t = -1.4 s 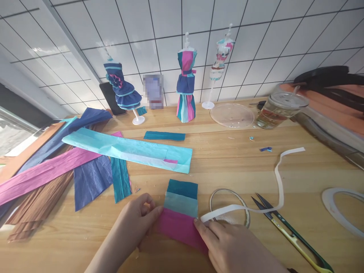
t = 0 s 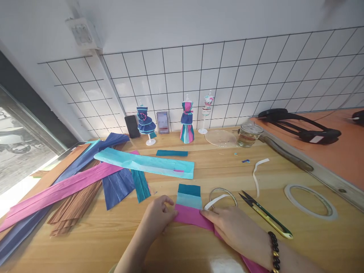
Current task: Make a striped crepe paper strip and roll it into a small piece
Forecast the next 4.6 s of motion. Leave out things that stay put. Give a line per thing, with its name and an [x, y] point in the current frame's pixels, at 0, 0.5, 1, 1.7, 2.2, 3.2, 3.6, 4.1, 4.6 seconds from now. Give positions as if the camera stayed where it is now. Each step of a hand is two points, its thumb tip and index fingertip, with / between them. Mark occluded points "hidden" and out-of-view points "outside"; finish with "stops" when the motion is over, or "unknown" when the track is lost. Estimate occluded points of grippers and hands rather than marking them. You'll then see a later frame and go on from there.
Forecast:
pink crepe paper strip: [204, 221] [210, 223] [211, 224] [212, 225] [214, 226] [219, 227] stops
left hand: [176, 211]/[173, 207] [176, 206]/[174, 204] [177, 203]/[176, 210] [172, 205]/[176, 208] [172, 198]/[174, 205] [169, 184]/[172, 183] [181, 197]/[178, 192] [178, 204]/[178, 205] [175, 202]/[177, 206]
right hand: [218, 221]/[201, 217] [224, 221]/[210, 214] [229, 226]/[220, 219] [231, 227]/[222, 219] [234, 222]/[224, 215] [188, 188]/[186, 185] [185, 193]/[187, 196] [185, 207]/[183, 197] [188, 205]/[181, 204]

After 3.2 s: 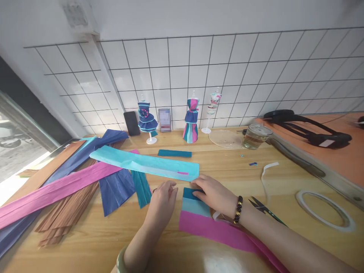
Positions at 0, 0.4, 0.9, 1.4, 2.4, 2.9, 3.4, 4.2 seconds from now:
pink crepe paper strip: [227, 235] [227, 235] [227, 235] [227, 235] [227, 235] [227, 235] [227, 235] [241, 238]
left hand: [174, 188]/[177, 186] [187, 203]/[184, 197] [184, 211]/[183, 212] [180, 208]/[183, 213] [181, 211]/[180, 215] [180, 210]/[180, 215] [182, 212]/[184, 215] [191, 216]/[185, 221]
right hand: [194, 193]/[192, 189] [192, 199]/[194, 202] [194, 216]/[191, 204] [197, 213]/[188, 211] [192, 215]/[193, 217] [193, 214]/[194, 219] [193, 213]/[199, 217] [199, 215]/[192, 205]

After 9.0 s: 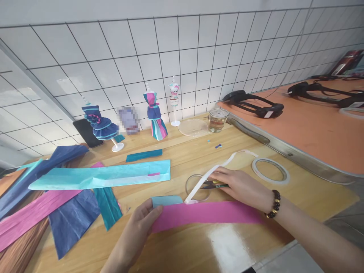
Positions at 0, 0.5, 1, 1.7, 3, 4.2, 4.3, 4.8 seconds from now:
teal and light blue striped crepe paper piece: [167, 202] [164, 203] [161, 205] [158, 203] stops
pink crepe paper strip: [210, 213] [209, 212] [206, 211] [201, 210] stops
yellow and black thread snips: [215, 185] [212, 257] [199, 251] [183, 243] [181, 239] stops
white tape backing strip: [218, 166] [217, 173] [216, 174] stops
left hand: [165, 204]/[171, 207] [166, 206]/[173, 210] [165, 209]/[171, 206] [156, 205]/[165, 211] [155, 206]/[164, 212] [155, 205]/[164, 211] [154, 205]/[160, 210] [155, 206]/[159, 209]
right hand: [221, 186]/[207, 182] [219, 237]/[217, 272] unknown

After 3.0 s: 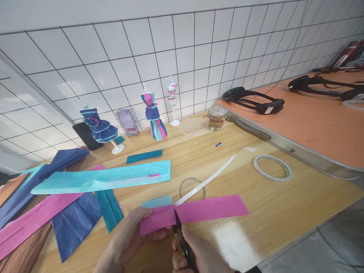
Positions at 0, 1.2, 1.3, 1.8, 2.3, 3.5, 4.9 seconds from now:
teal and light blue striped crepe paper piece: [157, 204] [156, 204] [156, 204] [155, 204] [155, 204] [154, 203] [149, 203]
yellow and black thread snips: [182, 240] [182, 239] [182, 239] [181, 238] [180, 235] [179, 228] [181, 230]
left hand: [155, 208]/[165, 213] [156, 207]/[164, 212] [154, 207]/[160, 211] [155, 207]/[159, 210] [155, 207]/[160, 207] [153, 206]/[165, 210] [149, 204]/[154, 205]
right hand: [180, 220]/[176, 247] [181, 220]/[177, 246] [180, 220]/[177, 245] [180, 214]/[177, 246] [182, 216]/[175, 239] [180, 211]/[175, 229] [183, 218]/[178, 239]

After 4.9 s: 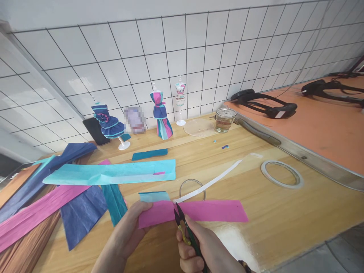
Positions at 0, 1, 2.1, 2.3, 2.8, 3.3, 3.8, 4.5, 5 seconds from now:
teal and light blue striped crepe paper piece: [155, 199] hidden [141, 198] [136, 195] [138, 197] [141, 199] [147, 207] [169, 192] [167, 203]
pink crepe paper strip: [209, 211] hidden [209, 218] [205, 214] [201, 191] [223, 167] [237, 176] stops
yellow and black thread snips: [185, 229] [180, 224] [183, 236] [203, 230] [211, 194] [234, 172] [195, 192] [189, 174] [189, 175]
white tape backing strip: [220, 177] [220, 177] [218, 178] [217, 178] [225, 172] [243, 158] stops
thin metal ring: [192, 193] [192, 193] [192, 193] [192, 193] [192, 193] [224, 158] stops
right hand: [187, 218]/[182, 238] [181, 209]/[177, 228] [184, 218]/[180, 247] [194, 238]/[189, 223] [224, 196]/[212, 193] [236, 175]/[231, 166] [182, 199]/[189, 214] [175, 183]/[184, 189] [176, 180]/[177, 180]

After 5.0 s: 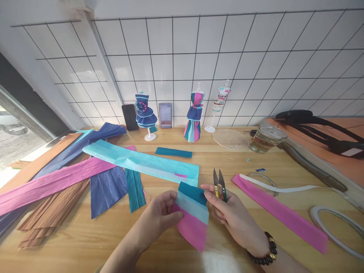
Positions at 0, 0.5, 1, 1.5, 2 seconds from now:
teal and light blue striped crepe paper piece: [192, 212] [204, 253] [197, 235] [191, 218] [189, 225]
yellow and black thread snips: [220, 190] [218, 193] [216, 198] [219, 195] [214, 195]
left hand: [189, 215]/[189, 206] [193, 254]/[199, 239] [190, 225]/[188, 196] [184, 207]/[177, 181] [188, 221]/[183, 187]

